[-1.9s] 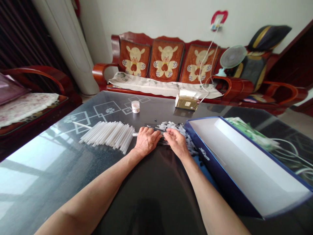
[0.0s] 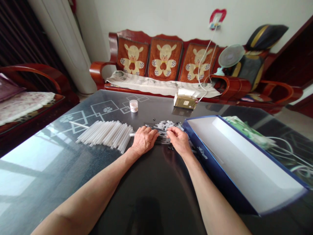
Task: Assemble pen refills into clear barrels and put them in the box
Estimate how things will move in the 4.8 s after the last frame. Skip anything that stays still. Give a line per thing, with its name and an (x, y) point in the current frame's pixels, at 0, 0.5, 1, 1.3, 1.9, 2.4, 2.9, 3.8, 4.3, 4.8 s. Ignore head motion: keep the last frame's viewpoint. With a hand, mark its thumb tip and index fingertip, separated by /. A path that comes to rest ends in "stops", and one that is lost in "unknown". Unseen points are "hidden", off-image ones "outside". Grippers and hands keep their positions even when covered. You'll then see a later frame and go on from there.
clear pen barrel: (142, 134) (143, 134) (138, 134) (135, 132) (144, 122) (153, 133) (154, 137) (138, 124) hidden hidden
translucent pen cap: hidden hidden hidden hidden hidden (173, 127) (163, 132) hidden hidden hidden
left hand: (159, 134)/(156, 134) (160, 135)/(157, 134) (158, 134)/(157, 133) (155, 131)/(156, 128) (150, 120)/(147, 119) (161, 135)/(158, 133) (162, 137)/(158, 140) (142, 122)/(140, 125) (116, 122)/(114, 123) (153, 136)/(153, 134)
right hand: (169, 131)/(167, 131) (166, 133)/(163, 132) (170, 131)/(169, 126) (169, 132)/(165, 131) (172, 130)/(169, 125) (173, 126)/(173, 126) (166, 127)/(164, 128) (165, 136)/(161, 133) (164, 135)/(160, 133) (161, 135)/(158, 131)

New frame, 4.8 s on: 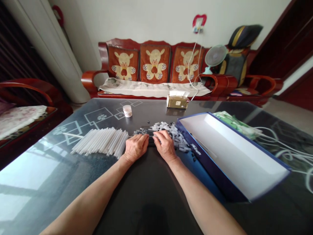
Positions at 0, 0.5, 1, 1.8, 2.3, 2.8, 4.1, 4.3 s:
black pen refill: hidden hidden hidden (201, 125) (159, 131) (151, 133) stops
left hand: (147, 138)/(148, 137) (146, 136)/(146, 135) (146, 136)/(147, 135) (147, 137)/(148, 135) (153, 143)/(156, 134) (154, 140)/(153, 137) (154, 141)/(151, 139) (154, 141)/(151, 139)
right hand: (155, 137)/(152, 133) (167, 130)/(166, 126) (196, 143)/(198, 143) (199, 128)/(200, 126) (160, 132)/(163, 128) (157, 135)/(157, 138) (158, 137)/(157, 140) (156, 138)/(157, 136)

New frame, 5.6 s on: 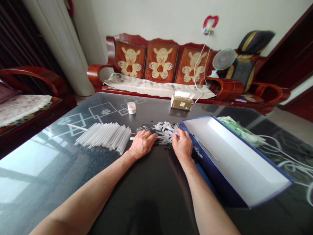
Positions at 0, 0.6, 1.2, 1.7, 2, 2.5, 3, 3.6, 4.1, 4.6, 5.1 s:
clear pen barrel: (143, 138) (141, 135) (136, 134) (141, 127) (145, 129) (149, 135) (151, 139) (152, 155) (123, 124) hidden hidden
translucent pen cap: hidden hidden hidden hidden hidden (171, 131) (159, 135) hidden hidden hidden hidden
left hand: (156, 139)/(156, 136) (157, 140)/(158, 135) (154, 137)/(153, 135) (150, 134)/(155, 132) (151, 129)/(149, 127) (155, 137)/(154, 135) (159, 140)/(154, 143) (164, 141)/(161, 150) (127, 121)/(126, 121) (98, 124)/(99, 126) (130, 123)/(131, 125)
right hand: (174, 134)/(174, 130) (161, 138)/(160, 139) (164, 138)/(161, 137) (164, 136)/(163, 132) (169, 134)/(166, 130) (170, 132)/(170, 129) (161, 133)/(161, 133) (177, 129)/(174, 129) (155, 143)/(152, 139) stops

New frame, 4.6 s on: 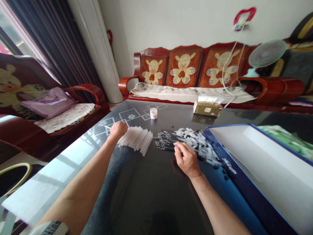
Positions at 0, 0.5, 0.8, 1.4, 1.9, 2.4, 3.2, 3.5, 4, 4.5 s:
clear pen barrel: hidden (147, 147) (159, 138) (161, 137) (161, 137) (161, 137) (168, 140) (163, 143) (161, 140) (161, 140)
black pen refill: hidden hidden hidden hidden hidden (234, 149) (181, 139) (174, 136) stops
left hand: (126, 127)/(126, 129) (152, 128)/(153, 129) (166, 136)/(166, 135) (168, 136)/(168, 136) (167, 137)/(168, 136) (168, 136)/(168, 136) (175, 143)/(178, 139) (179, 145)/(179, 141) (178, 143)/(176, 142) (178, 144)/(176, 142)
right hand: (177, 148)/(173, 145) (177, 148)/(173, 143) (176, 148)/(173, 144) (204, 135)/(201, 132) (227, 159)/(231, 150) (238, 153)/(237, 155) (188, 139)/(186, 138) (183, 141)/(181, 144) (181, 143)/(180, 141) (181, 144)/(180, 142)

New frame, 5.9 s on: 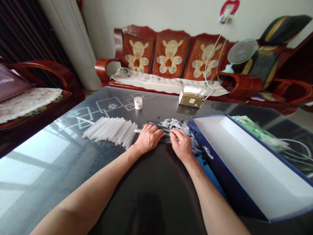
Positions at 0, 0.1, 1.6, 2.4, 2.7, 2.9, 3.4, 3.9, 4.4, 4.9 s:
clear pen barrel: (146, 131) (147, 131) (156, 124) (154, 131) (157, 136) (158, 136) (161, 147) (160, 149) (152, 128) (106, 112)
translucent pen cap: hidden hidden hidden (181, 127) (174, 130) (167, 132) (170, 133) hidden hidden hidden
left hand: (164, 135)/(162, 133) (164, 135)/(162, 133) (156, 125)/(158, 124) (162, 133)/(161, 131) (168, 139)/(165, 138) (168, 137)/(165, 137) (172, 138)/(167, 146) (173, 135)/(170, 146) (158, 125)/(159, 127) (112, 113)/(114, 110)
right hand: (173, 133)/(170, 131) (171, 134)/(167, 133) (172, 133)/(172, 126) (180, 129)/(180, 126) (172, 131)/(173, 127) (171, 130)/(168, 129) (175, 129)/(169, 132) (187, 127)/(180, 129) (160, 139)/(156, 137) (154, 142)/(153, 139)

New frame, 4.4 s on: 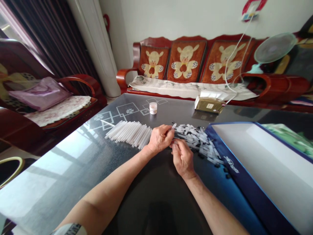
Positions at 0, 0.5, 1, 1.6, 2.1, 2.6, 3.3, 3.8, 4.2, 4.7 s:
clear pen barrel: (167, 133) (125, 117) hidden hidden hidden hidden hidden hidden hidden hidden
clear pen barrel: hidden hidden (148, 141) (157, 150) (165, 153) (163, 143) (163, 145) (165, 140) (158, 137) (160, 138)
left hand: (173, 130)/(174, 133) (130, 118)/(132, 115) (153, 143)/(156, 138) (158, 145)/(164, 144) (160, 147)/(164, 141) (160, 147)/(164, 139) (158, 150)/(166, 142) (166, 142)/(169, 137) (162, 138)/(165, 133) (167, 140)/(168, 134)
right hand: (175, 145)/(171, 143) (169, 148)/(167, 144) (163, 153)/(161, 152) (172, 156)/(168, 154) (173, 157)/(168, 154) (202, 161)/(198, 156) (208, 160)/(204, 157) (205, 160)/(203, 158) (176, 150)/(173, 146) (177, 148)/(175, 147)

